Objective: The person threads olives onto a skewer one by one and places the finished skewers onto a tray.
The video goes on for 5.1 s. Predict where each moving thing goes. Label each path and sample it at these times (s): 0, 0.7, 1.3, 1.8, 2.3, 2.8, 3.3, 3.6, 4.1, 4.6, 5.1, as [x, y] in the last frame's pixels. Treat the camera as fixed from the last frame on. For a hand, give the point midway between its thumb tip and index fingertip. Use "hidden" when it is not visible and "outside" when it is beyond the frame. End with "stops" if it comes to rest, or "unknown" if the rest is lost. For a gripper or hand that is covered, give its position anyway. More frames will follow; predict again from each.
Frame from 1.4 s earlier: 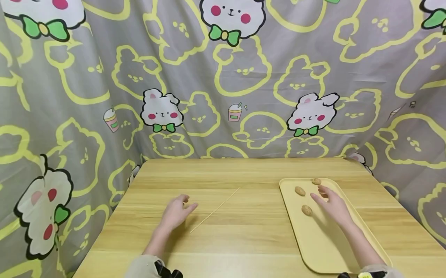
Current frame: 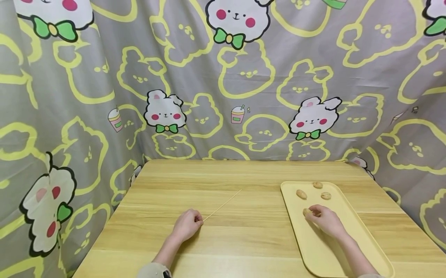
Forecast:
thin wooden skewer: [218, 210] [219, 215] [223, 212] [226, 212] [231, 209] [236, 211] [236, 214] [235, 215] [236, 215] [239, 214] [242, 214]
tan olive: [307, 212] [309, 213] [305, 210] [296, 205] [285, 209] [280, 210] [278, 213] stops
left hand: [201, 225] [201, 226] [201, 222] [201, 218] [206, 216] [208, 217] [207, 217] [206, 217] [206, 217] [208, 218] [211, 217]
right hand: [309, 213] [310, 213] [306, 210] [297, 206] [286, 209] [280, 211] [279, 214] [278, 218] [278, 218] [278, 215] [277, 214]

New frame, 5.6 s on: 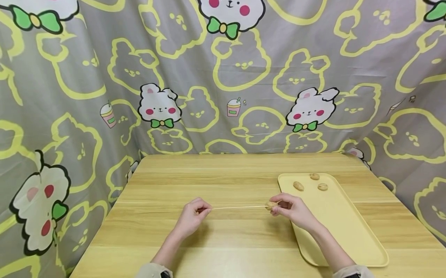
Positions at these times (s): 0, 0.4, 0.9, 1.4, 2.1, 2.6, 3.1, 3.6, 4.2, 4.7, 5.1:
thin wooden skewer: [241, 208] [244, 207] [247, 209] [247, 207] [246, 201] [249, 202] [250, 204] stops
tan olive: [271, 206] [270, 206] [268, 208] [269, 206] [269, 199] [267, 201] [262, 202] [256, 201] [252, 202] [250, 203] [247, 204]
left hand: [211, 212] [214, 212] [217, 214] [217, 212] [218, 209] [220, 208] [223, 208] [226, 207] [228, 207] stops
right hand: [272, 207] [271, 206] [270, 208] [273, 206] [273, 198] [270, 201] [265, 203] [260, 202] [255, 203] unknown

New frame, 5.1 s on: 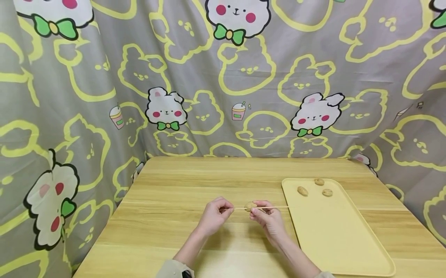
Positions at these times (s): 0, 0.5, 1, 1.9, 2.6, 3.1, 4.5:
tan olive: [250, 207] [247, 207] [246, 209] [241, 207] [239, 208] [237, 208] [231, 205]
tan olive: [302, 191] [302, 191] [302, 191] hidden [302, 191] [302, 191] [290, 198]
left hand: [233, 212] [233, 213] [235, 213] [231, 210] [229, 210] [227, 211] [222, 208]
right hand: [253, 208] [249, 209] [249, 210] [297, 194] [305, 188] [304, 188] [291, 196]

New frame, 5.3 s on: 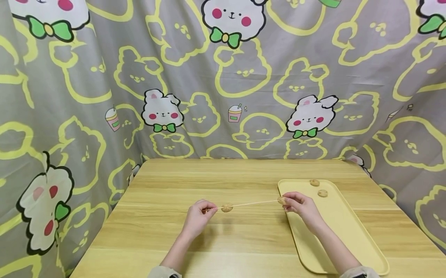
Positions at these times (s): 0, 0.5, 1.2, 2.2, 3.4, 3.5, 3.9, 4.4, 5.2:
tan olive: [282, 201] [279, 202] [273, 202] [267, 200] [253, 204] [252, 205] [250, 206] [249, 207] [244, 204]
left hand: [218, 211] [218, 212] [221, 213] [219, 212] [223, 213] [224, 213] [225, 215] [226, 214] [222, 211]
right hand: [285, 199] [282, 200] [275, 201] [272, 200] [257, 205] [256, 205] [254, 207] [253, 208] [279, 202]

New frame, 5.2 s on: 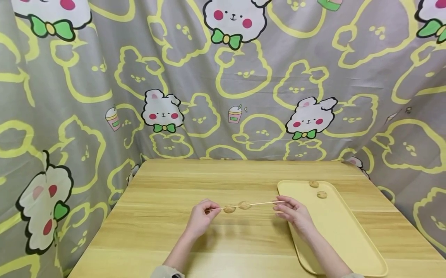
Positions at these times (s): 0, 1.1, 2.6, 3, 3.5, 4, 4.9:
tan olive: [321, 195] [321, 195] [321, 195] [318, 195] [307, 194] [290, 197] [281, 199]
right hand: [279, 203] [326, 189] [323, 195] [321, 194] [310, 194] [293, 197] [282, 201]

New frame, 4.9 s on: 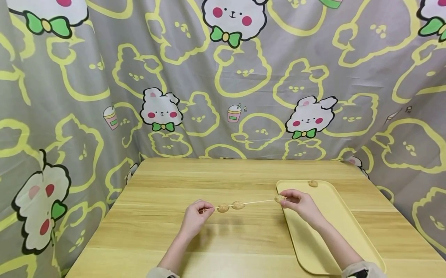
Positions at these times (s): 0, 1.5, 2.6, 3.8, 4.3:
tan olive: [280, 199] [277, 204] [270, 206] [266, 204] [263, 204]
right hand: [281, 201] [278, 205] [270, 207] [270, 204] [266, 205]

